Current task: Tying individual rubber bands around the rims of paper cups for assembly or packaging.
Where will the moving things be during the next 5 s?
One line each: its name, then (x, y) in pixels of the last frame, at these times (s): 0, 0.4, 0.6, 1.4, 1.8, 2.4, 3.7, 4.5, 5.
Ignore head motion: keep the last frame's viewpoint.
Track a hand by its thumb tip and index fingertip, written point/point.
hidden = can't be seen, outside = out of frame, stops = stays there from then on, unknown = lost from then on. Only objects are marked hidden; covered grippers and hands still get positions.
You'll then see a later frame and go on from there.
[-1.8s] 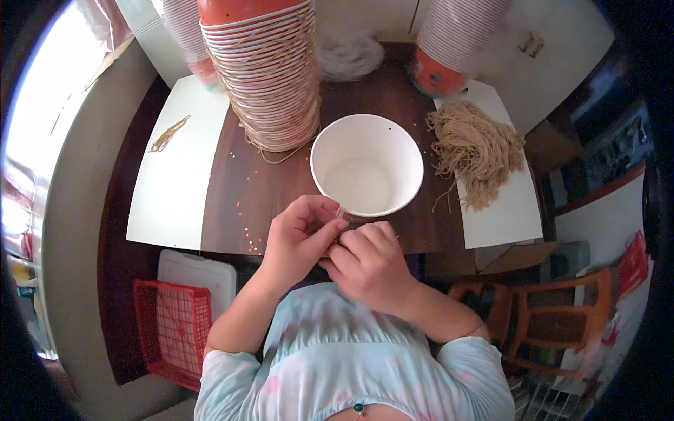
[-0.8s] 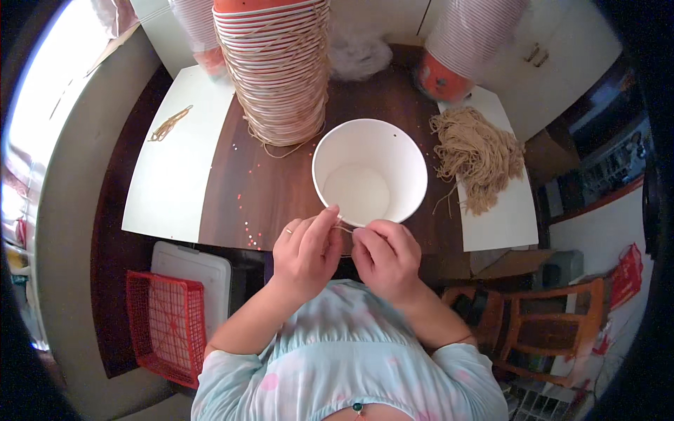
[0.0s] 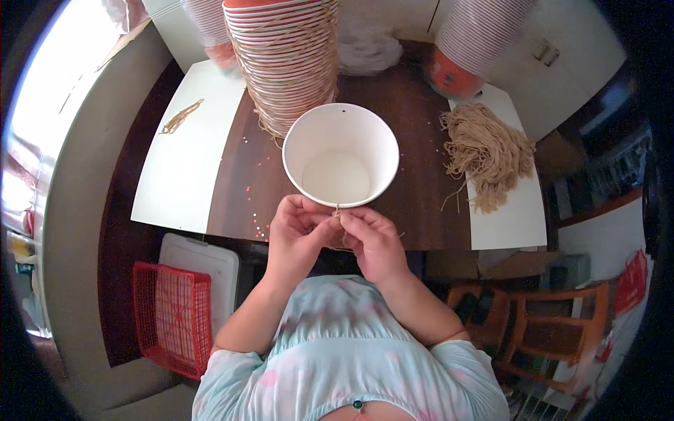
orange paper cup with white interior: (340, 156) (338, 156) (338, 156) (315, 161) (313, 155) (317, 169) (354, 178) (363, 182) (365, 184)
piece of tan twine: (338, 214) (336, 211) (337, 212) (336, 219) (327, 220) (338, 241) hidden (382, 200) (380, 197)
left hand: (332, 217)/(315, 205) (327, 224)/(325, 217) (332, 227)/(332, 211) (322, 234)/(318, 229) (318, 244)/(321, 242) (325, 273)/(335, 268) (325, 197)/(321, 214) (315, 143)/(322, 141) (319, 145)/(326, 145)
right hand: (342, 220)/(332, 215) (347, 213)/(335, 211) (346, 214)/(338, 216) (349, 206)/(341, 212) (350, 219)/(360, 195) (354, 217)/(355, 215) (361, 186)/(350, 152) (339, 151)/(341, 154) (336, 146)/(339, 151)

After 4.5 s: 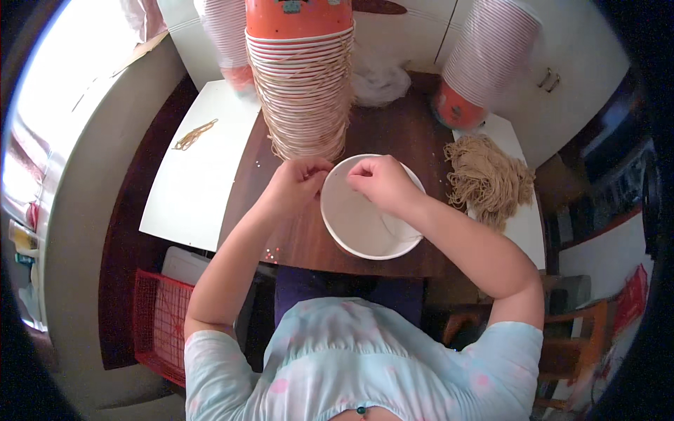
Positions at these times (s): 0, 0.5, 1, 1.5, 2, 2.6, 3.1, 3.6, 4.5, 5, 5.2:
orange paper cup with white interior: (371, 210) (372, 212) (377, 218) (381, 226) (387, 229) (360, 206) (357, 196) (350, 202) (338, 204) (319, 200) (303, 201)
piece of tan twine: (388, 228) (385, 225) (390, 228) (396, 238) (400, 240) (395, 194) (391, 181) (319, 231) (331, 257) (317, 251) (317, 252)
left hand: (327, 172)/(334, 170) (331, 174)/(337, 174) (336, 182)/(342, 181) (336, 192)/(344, 190) (335, 201)/(338, 202) (301, 237)/(305, 236) (327, 224)/(327, 224) (319, 242)/(327, 239) (326, 268)/(325, 260) (317, 260)/(312, 257) (315, 260)/(311, 258)
right hand: (349, 181)/(351, 183) (347, 176)/(350, 180) (350, 180)/(352, 184) (347, 191)/(351, 198) (344, 203)/(348, 209) (370, 262)/(372, 242) (368, 259)/(370, 245) (354, 228)/(359, 209) (349, 267)/(351, 262) (329, 263)/(318, 259) (330, 255)/(318, 250)

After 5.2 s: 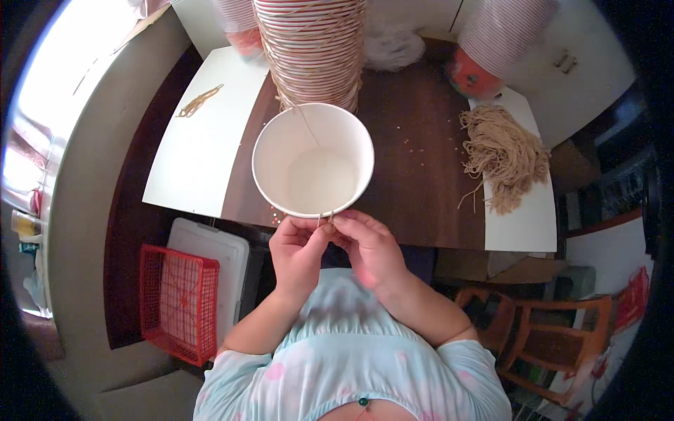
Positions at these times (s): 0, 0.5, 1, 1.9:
orange paper cup with white interior: (313, 160) (317, 156) (333, 154) (310, 153)
left hand: (325, 224)/(321, 222) (327, 227)/(325, 219) (328, 226)/(327, 218) (321, 211)/(323, 207)
right hand: (341, 219)/(329, 213) (343, 210)/(330, 211) (345, 210)/(334, 210) (343, 210)/(349, 200)

